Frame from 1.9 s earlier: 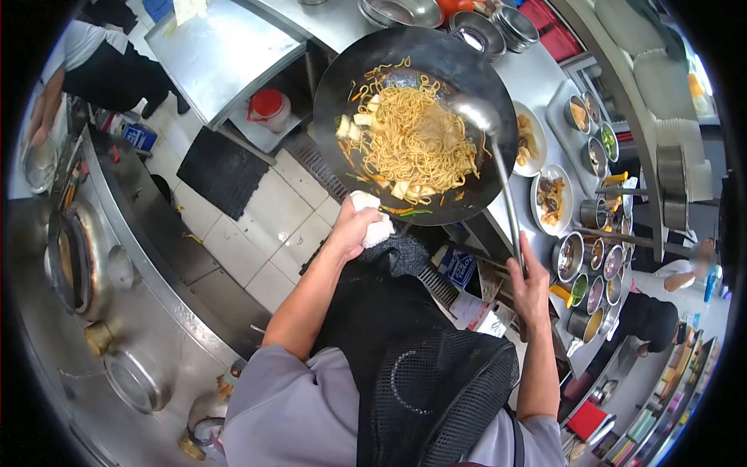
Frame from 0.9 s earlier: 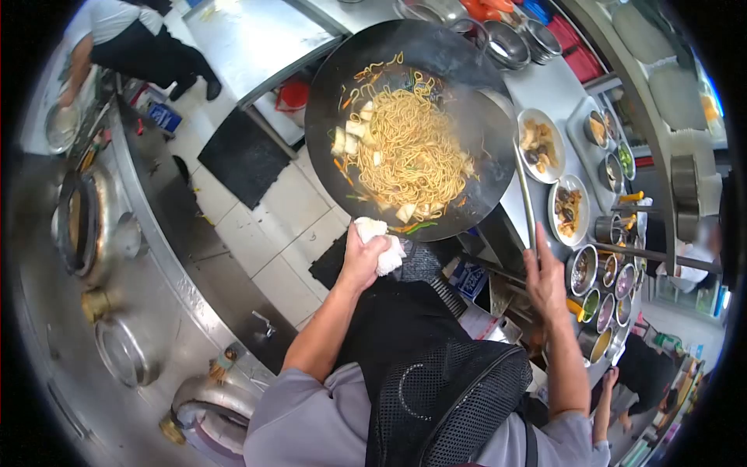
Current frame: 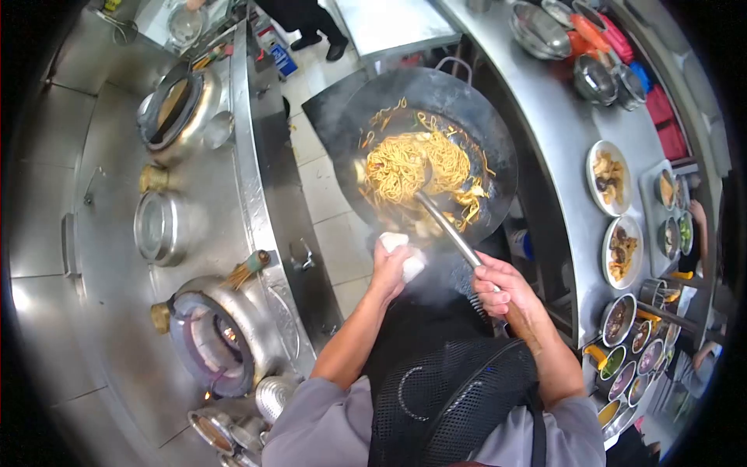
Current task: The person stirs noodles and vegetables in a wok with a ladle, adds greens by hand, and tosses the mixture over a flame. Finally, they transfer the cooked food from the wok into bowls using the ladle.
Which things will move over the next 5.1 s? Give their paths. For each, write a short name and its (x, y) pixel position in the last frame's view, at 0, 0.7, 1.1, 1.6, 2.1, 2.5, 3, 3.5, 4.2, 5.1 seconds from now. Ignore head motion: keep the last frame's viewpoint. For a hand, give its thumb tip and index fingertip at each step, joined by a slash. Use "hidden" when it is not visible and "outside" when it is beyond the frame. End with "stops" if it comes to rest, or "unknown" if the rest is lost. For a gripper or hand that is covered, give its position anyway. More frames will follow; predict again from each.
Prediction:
large black wok: (423, 158) (477, 129) (563, 139) (623, 165) (644, 172) (641, 168) (635, 155) (633, 151) (617, 145) (567, 130)
long metal ladle with wooden handle: (455, 237) (527, 255) (619, 276) (661, 322) (622, 313) (633, 316) (641, 295) (669, 288) (630, 193) (613, 187)
white folded cloth: (404, 255) (422, 219) (486, 212) (560, 218) (586, 216) (587, 204) (582, 197) (585, 203) (573, 210) (543, 208)
stir-fried noodles with vegetables: (414, 169) (486, 146) (590, 170) (651, 207) (647, 192) (645, 191) (636, 177) (637, 175) (625, 168) (579, 161)
left hand: (407, 247)/(399, 233) (430, 210)/(432, 194) (502, 210)/(510, 190) (570, 216)/(571, 201) (596, 210)/(597, 203) (597, 199)/(598, 195) (593, 194)/(596, 182) (594, 198)/(598, 186) (582, 208)/(579, 190) (549, 204)/(543, 188)
right hand: (481, 267)/(467, 249) (549, 279)/(539, 266) (628, 318)/(626, 312) (655, 348)/(656, 334) (603, 336)/(622, 326) (608, 342)/(620, 334) (611, 350)/(633, 332) (643, 355)/(663, 332) (635, 249)/(639, 225) (620, 226)/(620, 209)

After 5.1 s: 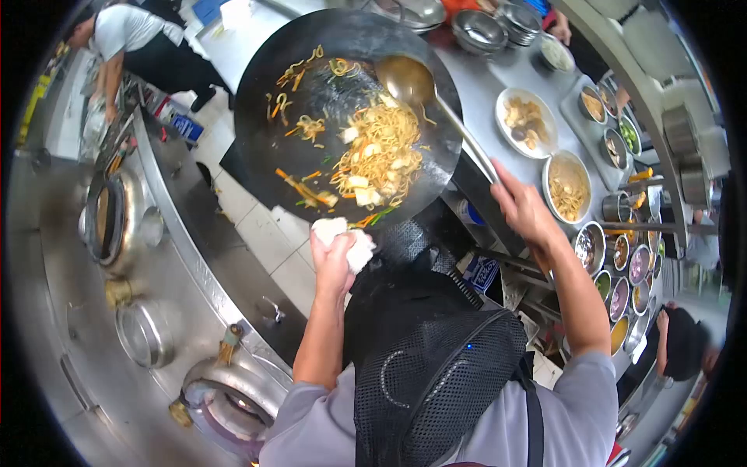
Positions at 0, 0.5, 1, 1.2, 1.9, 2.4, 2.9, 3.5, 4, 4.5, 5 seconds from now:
large black wok: (349, 121) (351, 120) (433, 38) (444, 34) (453, 30) (457, 29) (463, 30) (466, 46) (510, 73) (542, 99) (545, 107)
long metal ladle with wooden handle: (467, 138) (430, 220) (568, 178) (571, 179) (489, 111) (570, 155) (516, 57) (574, 114) (578, 186) (581, 204) (571, 218)
white folded cloth: (344, 242) (348, 233) (411, 142) (425, 132) (431, 116) (431, 123) (438, 138) (429, 132) (449, 157) (483, 182) (481, 189)
stir-fried noodles with vegetables: (378, 152) (344, 163) (522, 95) (516, 93) (532, 100) (540, 121) (563, 115) (563, 115) hidden hidden hidden
left hand: (352, 233)/(341, 217) (355, 223)/(340, 207) (420, 135)/(408, 116) (432, 121)/(418, 102) (435, 105)/(429, 93) (439, 116)/(426, 98) (445, 127)/(430, 107) (437, 122)/(430, 106) (456, 148)/(458, 137) (493, 175)/(491, 155) (490, 176)/(489, 163)
right hand: (496, 189)/(494, 161) (470, 233)/(445, 229) (579, 213)/(568, 192) (572, 216)/(572, 191) (532, 174)/(525, 142) (595, 216)/(591, 187) (544, 119)/(542, 87) (597, 187)/(597, 155) (597, 250)/(594, 221) (592, 263)/(594, 235) (588, 271)/(590, 249)

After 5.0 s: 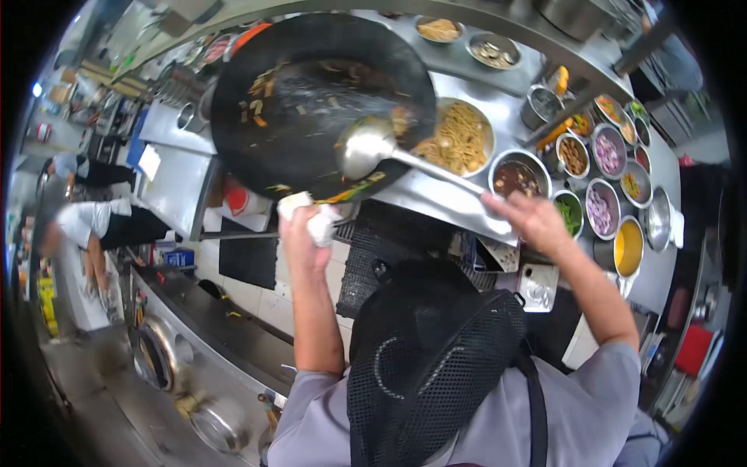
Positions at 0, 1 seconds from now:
long metal ladle with wooden handle: (441, 173) (486, 122)
white folded cloth: (310, 217) (326, 203)
left hand: (311, 203)/(306, 193) (327, 190)/(321, 175)
right hand: (509, 210)/(482, 189) (552, 180)/(527, 155)

